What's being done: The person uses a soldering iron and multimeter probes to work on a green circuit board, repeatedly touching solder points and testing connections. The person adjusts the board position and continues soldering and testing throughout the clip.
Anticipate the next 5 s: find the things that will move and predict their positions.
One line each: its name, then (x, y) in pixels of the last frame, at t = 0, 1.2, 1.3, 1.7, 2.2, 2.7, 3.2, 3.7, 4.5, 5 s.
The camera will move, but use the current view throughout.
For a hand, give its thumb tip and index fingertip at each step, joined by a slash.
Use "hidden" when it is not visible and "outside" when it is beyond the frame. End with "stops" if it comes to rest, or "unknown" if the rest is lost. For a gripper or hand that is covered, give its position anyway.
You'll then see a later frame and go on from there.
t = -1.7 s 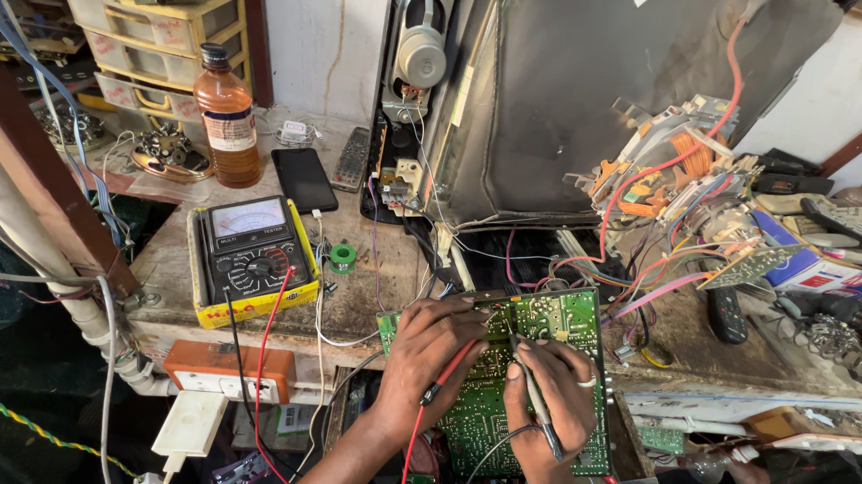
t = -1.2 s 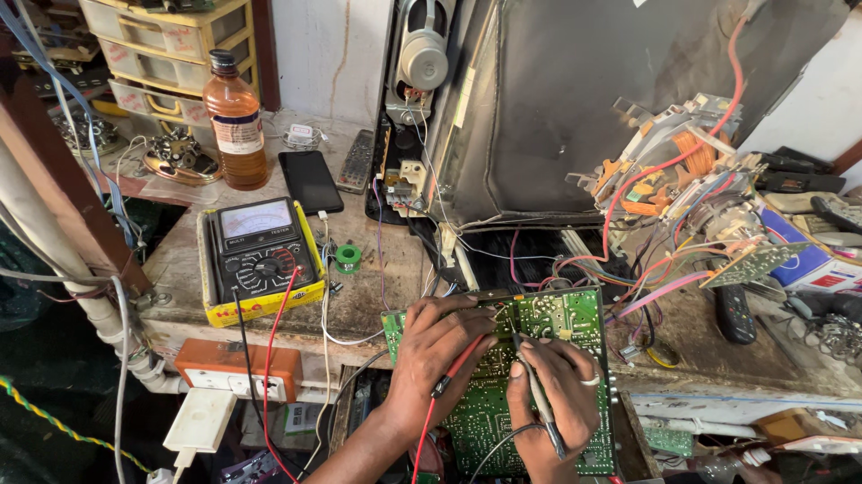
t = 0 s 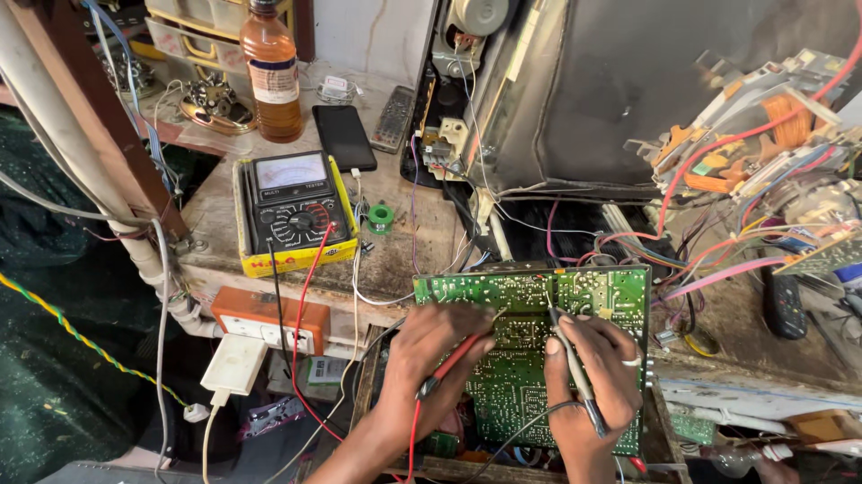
red multimeter probe: (451, 360) (455, 386) stops
grey multimeter probe with black ends: (576, 371) (548, 403) (547, 403) (546, 400) (547, 401) (553, 407) (547, 365) (542, 361) stops
left hand: (489, 347)/(484, 326) (480, 373)/(482, 346) (481, 374)/(483, 347) (481, 374)/(482, 347) (482, 373)/(482, 348) (480, 374)/(480, 348) (474, 368)/(474, 338) stops
right hand: (555, 339)/(567, 318) (530, 376)/(545, 366) (530, 376)/(545, 366) (530, 376)/(544, 364) (529, 376)/(545, 365) (532, 375)/(544, 364) (524, 330)/(532, 318) (517, 327)/(526, 316) stops

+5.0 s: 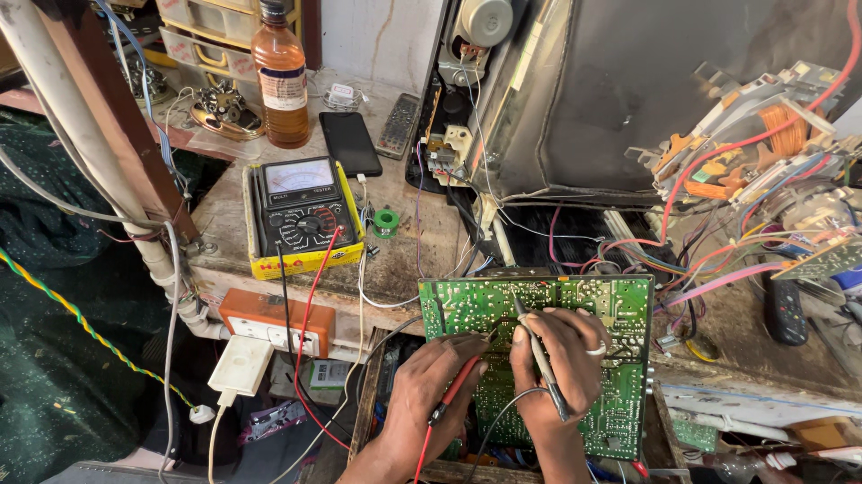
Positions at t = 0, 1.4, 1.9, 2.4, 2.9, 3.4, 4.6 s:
red multimeter probe: (458, 383) (458, 382) (458, 382) (457, 384) (460, 386) (460, 386) (484, 362)
grey multimeter probe with black ends: (541, 359) (540, 359) (546, 361) (551, 371) (572, 412) (563, 404) (557, 387)
left hand: (480, 369)/(482, 341) (481, 371)/(483, 342) (480, 372)/(483, 342) (479, 372)/(482, 343) (480, 375)/(483, 347) (480, 375)/(482, 348) (507, 347)/(514, 319)
right hand: (519, 328)/(530, 315) (519, 326)/(530, 315) (524, 326)/(536, 314) (530, 334)/(541, 324) (553, 374)/(568, 361) (544, 369)/(559, 355) (535, 345)/(540, 326)

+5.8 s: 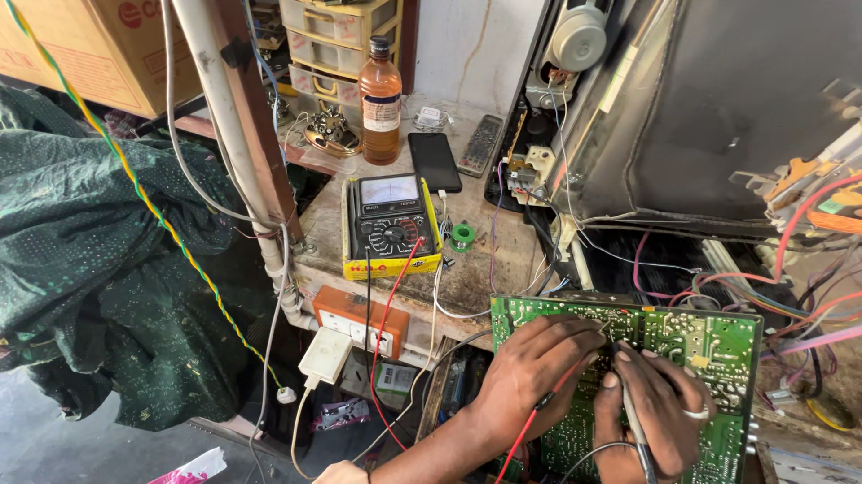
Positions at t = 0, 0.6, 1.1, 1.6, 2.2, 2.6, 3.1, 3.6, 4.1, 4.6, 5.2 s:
red multimeter probe: (562, 380) (560, 382) (558, 384) (557, 384) (563, 386) (561, 379) (559, 375) (558, 383) (515, 390) (507, 388) (508, 388)
grey multimeter probe with black ends: (634, 418) (635, 422) (636, 421) (632, 417) (634, 417) (631, 404) (627, 400) (631, 411) (634, 413) (632, 405) (627, 404)
left hand: (584, 364)/(600, 339) (581, 364)/(601, 339) (585, 369)/(599, 349) (586, 369)/(599, 349) (587, 373)/(605, 348) (587, 368)/(595, 344) (586, 367)/(592, 343) (587, 367)/(601, 343) (542, 375)/(546, 353) (530, 380)/(535, 353) (529, 378)/(536, 352)

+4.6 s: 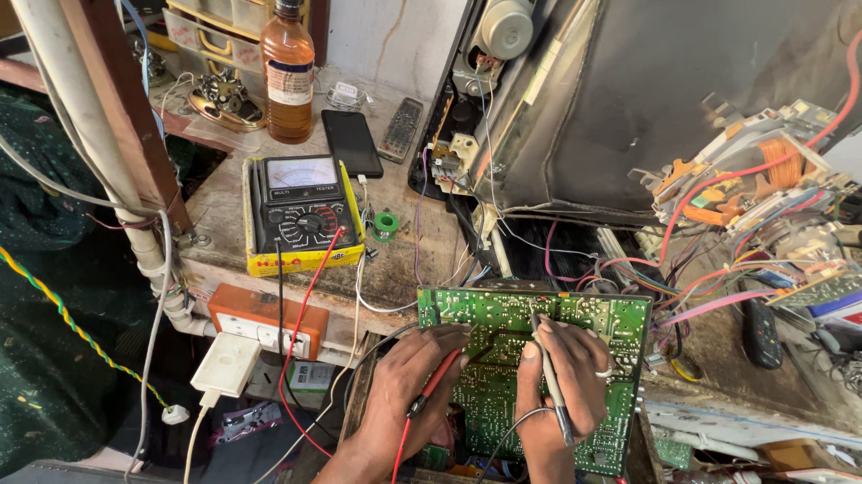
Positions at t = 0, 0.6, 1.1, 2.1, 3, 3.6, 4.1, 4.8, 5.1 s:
grey multimeter probe with black ends: (551, 379) (546, 378) (571, 389) (573, 405) (553, 403) stops
right hand: (533, 342)/(543, 323) (530, 340)/(539, 321) (553, 356)/(568, 339) (592, 425)/(575, 356) (538, 353)/(541, 340) (539, 355)/(543, 341) (542, 357)/(546, 341) stops

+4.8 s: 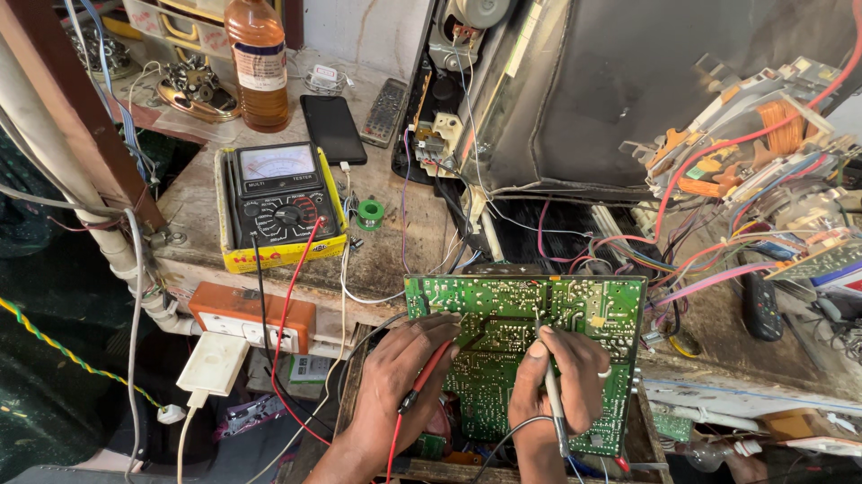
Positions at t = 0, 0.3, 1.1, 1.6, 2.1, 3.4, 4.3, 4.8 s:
red multimeter probe: (430, 370) (429, 370) (431, 373) (376, 346) (427, 372) (427, 378) stops
grey multimeter probe with black ends: (554, 393) (551, 393) (555, 397) (668, 429) (647, 469) (786, 478) (759, 464) (711, 444)
red toothbrush: hidden hidden hidden hidden hidden (678, 364) (658, 356) (632, 339)
left hand: (449, 356)/(454, 327) (450, 358)/(455, 327) (449, 359)/(455, 330) (399, 323)/(400, 303) (448, 356)/(454, 330) (448, 361)/(452, 336) stops
right hand: (543, 342)/(547, 329) (540, 343)/(543, 329) (546, 346)/(547, 334) (641, 365)/(651, 341) (619, 453)/(631, 435) (737, 429)/(735, 404) (681, 395)/(690, 384) (656, 378)/(664, 379)

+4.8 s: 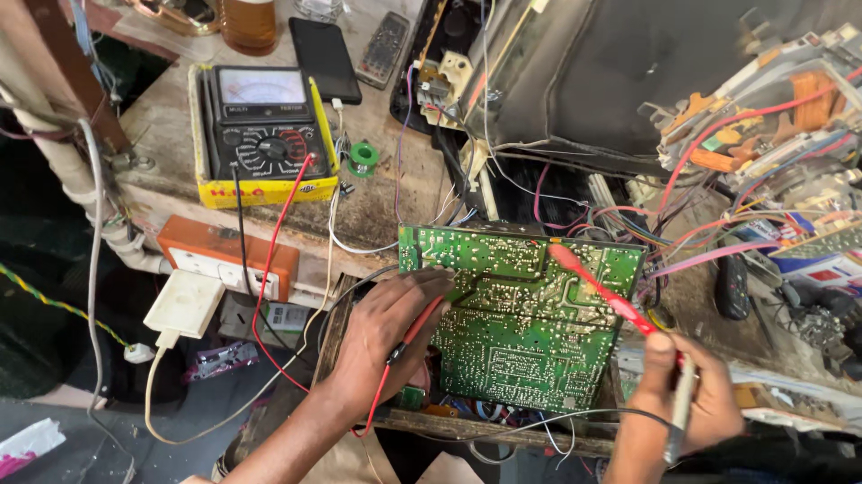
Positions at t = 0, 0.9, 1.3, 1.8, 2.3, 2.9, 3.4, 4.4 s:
red multimeter probe: (418, 324) (413, 328) (396, 320) (375, 306) (359, 292) (361, 288) (369, 290) (364, 295)
grey multimeter probe with black ends: (681, 406) (606, 406) (591, 423) (572, 443) (597, 416) (576, 386) (586, 391) (550, 401)
red toothbrush: (620, 305) (555, 300) (539, 329) (510, 366) (549, 314) (533, 287) (548, 292) (503, 306)
left hand: (441, 309)/(447, 287) (438, 314)/(444, 290) (420, 298)/(419, 276) (395, 278)/(394, 253) (378, 269)/(365, 242) (377, 269)/(364, 241) (385, 276)/(379, 246) (383, 272)/(377, 244)
right hand: (639, 343)/(645, 345) (594, 343)/(597, 332) (582, 368)/(588, 355) (578, 391)/(579, 379) (573, 365)/(582, 358) (554, 335)/(559, 326) (555, 347)/(561, 340) (553, 348)/(561, 339)

